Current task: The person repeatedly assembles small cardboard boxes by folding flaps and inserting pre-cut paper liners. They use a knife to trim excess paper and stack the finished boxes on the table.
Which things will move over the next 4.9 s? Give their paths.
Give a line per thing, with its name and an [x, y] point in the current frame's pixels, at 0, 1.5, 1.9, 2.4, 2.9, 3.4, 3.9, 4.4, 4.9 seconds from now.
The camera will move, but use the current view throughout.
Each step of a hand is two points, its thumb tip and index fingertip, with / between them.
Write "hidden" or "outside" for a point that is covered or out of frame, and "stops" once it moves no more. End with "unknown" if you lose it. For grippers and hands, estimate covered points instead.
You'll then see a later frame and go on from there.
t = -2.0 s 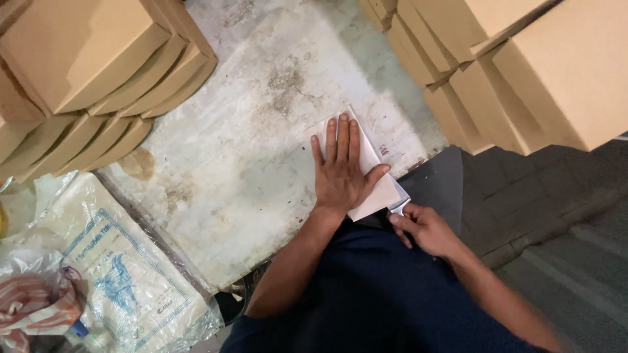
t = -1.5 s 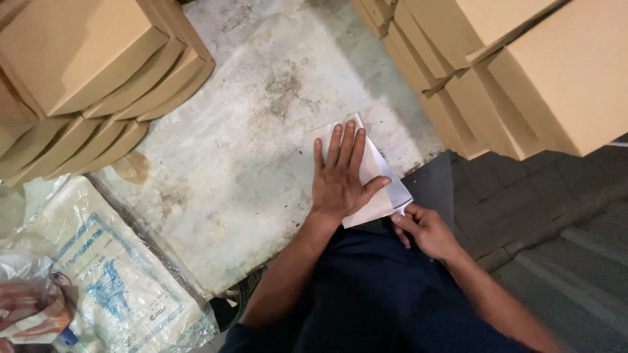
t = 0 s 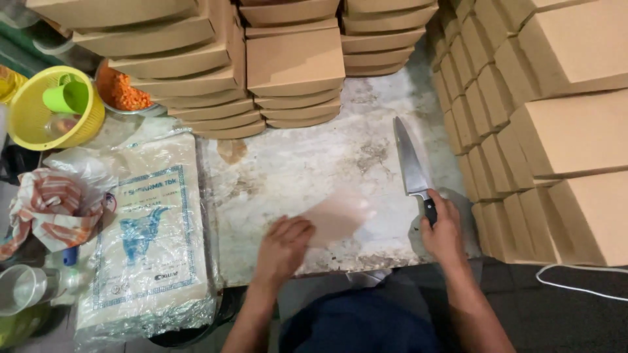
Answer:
black-handled kitchen knife: [415, 176] [399, 132] stops
beige paper liner: [332, 218] [189, 238] [190, 243] [190, 243] [190, 243] [190, 243] [190, 243] [185, 239] [226, 233]
brown cardboard clamshell box: [294, 61] [310, 78] [350, 211] [361, 221] [366, 214] [341, 221] [347, 226] [346, 207] [347, 208]
left hand: [301, 237]/[314, 230] [181, 267]/[167, 251] [336, 248]/[338, 216] [354, 249]/[353, 220] [366, 245]/[364, 223] [300, 192]/[307, 178] [312, 201]/[313, 190] [235, 258]/[189, 243] [227, 252]/[224, 257]
right hand: [427, 218]/[430, 191] [351, 112]/[354, 81] [386, 232]/[386, 210] [381, 234]/[395, 199] [385, 223]/[394, 205] [388, 238]/[392, 219] [401, 237]/[405, 221] [396, 226]/[403, 202] [398, 228]/[405, 202]

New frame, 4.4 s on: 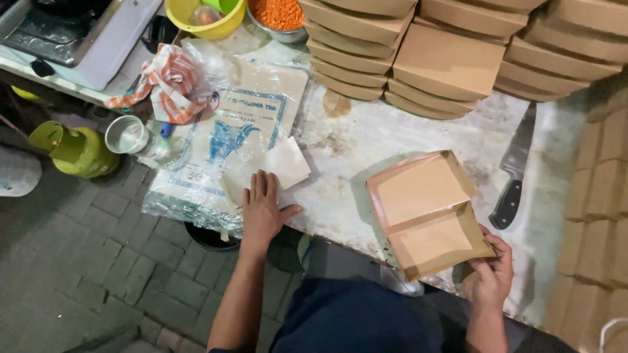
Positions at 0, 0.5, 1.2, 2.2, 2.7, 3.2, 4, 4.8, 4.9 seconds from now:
beige paper liner: [270, 169] [303, 181] [291, 194] [302, 192] [303, 185] [331, 164] [457, 247] [438, 244] [430, 242]
left hand: [301, 207]/[271, 174] [296, 199]/[291, 201] [349, 200]/[343, 169] [321, 172]/[320, 155] [304, 151]/[309, 141] [328, 131]/[329, 132] [477, 216]/[472, 214] [415, 289]/[414, 261] [410, 285]/[397, 265]
right hand: [468, 259]/[490, 240] [469, 261]/[489, 241] [470, 262]/[487, 240] [470, 259]/[488, 236] [469, 260]/[487, 237] [468, 260]/[483, 237] [470, 268]/[475, 244] [454, 249]/[470, 240] [443, 253]/[464, 236]

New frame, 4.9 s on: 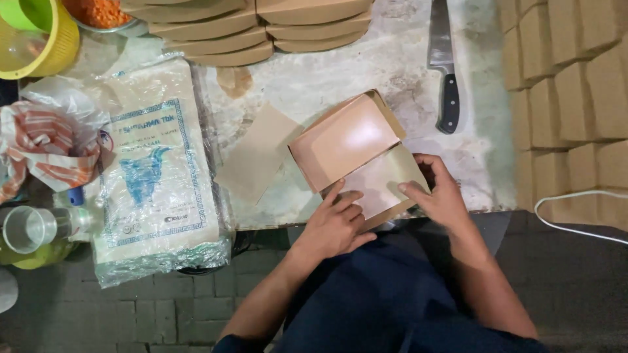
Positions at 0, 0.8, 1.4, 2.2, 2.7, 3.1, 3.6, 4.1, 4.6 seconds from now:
beige paper liner: [381, 184] [363, 188] [366, 186] [372, 182] [380, 202] hidden hidden hidden hidden
brown cardboard clamshell box: [359, 160] [364, 164] [356, 164] [350, 154] [374, 181] [370, 183] [380, 171] [383, 171] [384, 169]
left hand: [379, 235]/[360, 220] [360, 234]/[335, 226] [374, 241]/[358, 207] [301, 154]/[270, 141] [334, 219]/[353, 178] [360, 233]/[368, 210] [379, 228]/[370, 181] [376, 223]/[368, 175] [383, 236]/[370, 180]
right hand: [400, 186]/[413, 160] [395, 178]/[409, 156] [402, 168]/[410, 164] [399, 206]/[427, 166] [417, 186]/[437, 163] [394, 248]/[398, 189] [390, 230]/[396, 194] [397, 222]/[403, 193] [396, 214]/[402, 186]

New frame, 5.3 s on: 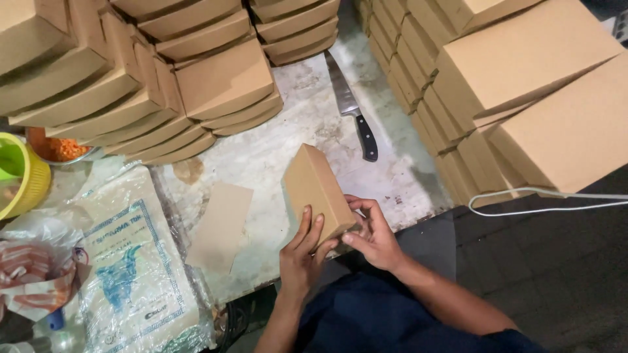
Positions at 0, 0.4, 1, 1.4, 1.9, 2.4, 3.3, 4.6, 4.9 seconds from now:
beige paper liner: [220, 227] [220, 227] [220, 227] [220, 227] [222, 216] [268, 207] [316, 194] stops
brown cardboard clamshell box: [318, 194] [344, 187] [560, 76] [518, 57] stops
brown cardboard clamshell box: [225, 80] [225, 80] [225, 80] [225, 80] [225, 80] [225, 80] [248, 110] [366, 237] [270, 206]
left hand: [336, 242]/[321, 217] [362, 243]/[352, 211] [466, 119]/[495, 108] [423, 97]/[497, 46] [243, 255]/[201, 229] [283, 240]/[253, 217] [252, 113]/[262, 102] [341, 220]/[350, 215] [217, 201]/[211, 190]
right hand: [346, 237]/[351, 211] [370, 225]/[366, 216] [358, 224]/[358, 224] [359, 227]/[358, 227] [347, 224]/[348, 226] [337, 219]/[336, 213] [363, 208]/[365, 191] [413, 218]/[382, 212] [348, 234]/[349, 191]

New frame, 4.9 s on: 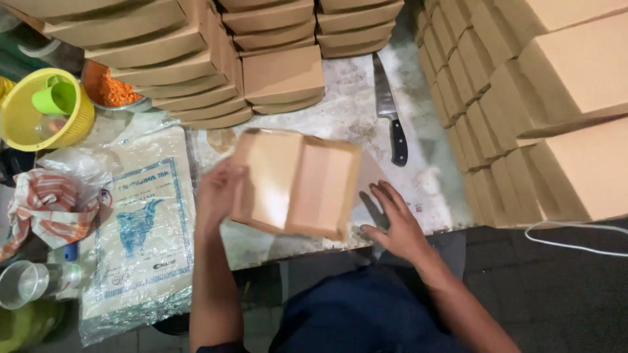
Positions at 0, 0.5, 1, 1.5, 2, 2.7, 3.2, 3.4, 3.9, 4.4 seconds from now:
beige paper liner: [367, 196] [342, 217] [433, 199] [392, 203] [356, 208] [361, 225] [350, 223] stops
brown cardboard clamshell box: [294, 184] [246, 182] [329, 208] [333, 181] [328, 178] [341, 198] stops
left hand: [246, 169]/[243, 157] [192, 179]/[192, 170] [303, 166]/[306, 157] [356, 232]/[343, 183] [317, 222]/[310, 220] [330, 236]/[316, 232] [323, 228]/[313, 210] [351, 251]/[342, 239] [349, 255]/[335, 230] [328, 229]/[309, 210]
right hand: [363, 228]/[372, 187] [350, 245]/[334, 227] [456, 211]/[453, 204] [410, 223]/[415, 214] [396, 218]/[402, 213] [392, 221]/[403, 216] [383, 228]/[377, 213] [381, 229]/[374, 213] [373, 231]/[374, 222] [375, 235]/[377, 209]

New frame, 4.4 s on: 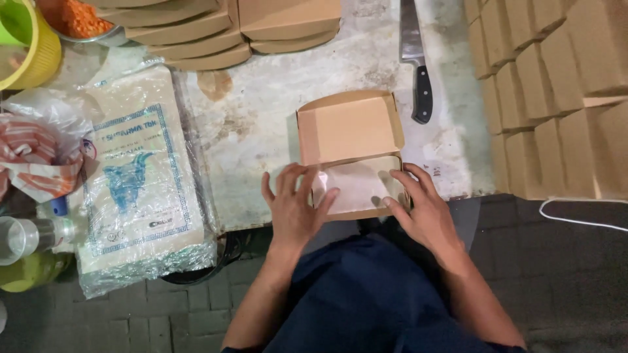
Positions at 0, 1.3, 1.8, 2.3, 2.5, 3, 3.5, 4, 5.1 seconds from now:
brown cardboard clamshell box: [353, 154] [366, 154] [367, 149] [373, 147] stops
left hand: [337, 192]/[316, 171] [369, 216]/[346, 160] [364, 207]/[341, 158] [369, 202]/[375, 170] [373, 201]/[381, 172] [372, 203]/[382, 177] [372, 203]/[383, 172] [372, 201]/[380, 171] [367, 199]/[376, 170]
right hand: [388, 200]/[393, 172] [359, 222]/[370, 178] [373, 196]/[374, 174] [375, 195]/[377, 169] [382, 191]/[380, 168] [381, 191]/[381, 166] [381, 192]/[380, 168] [377, 195]/[378, 170] [374, 194]/[377, 167]

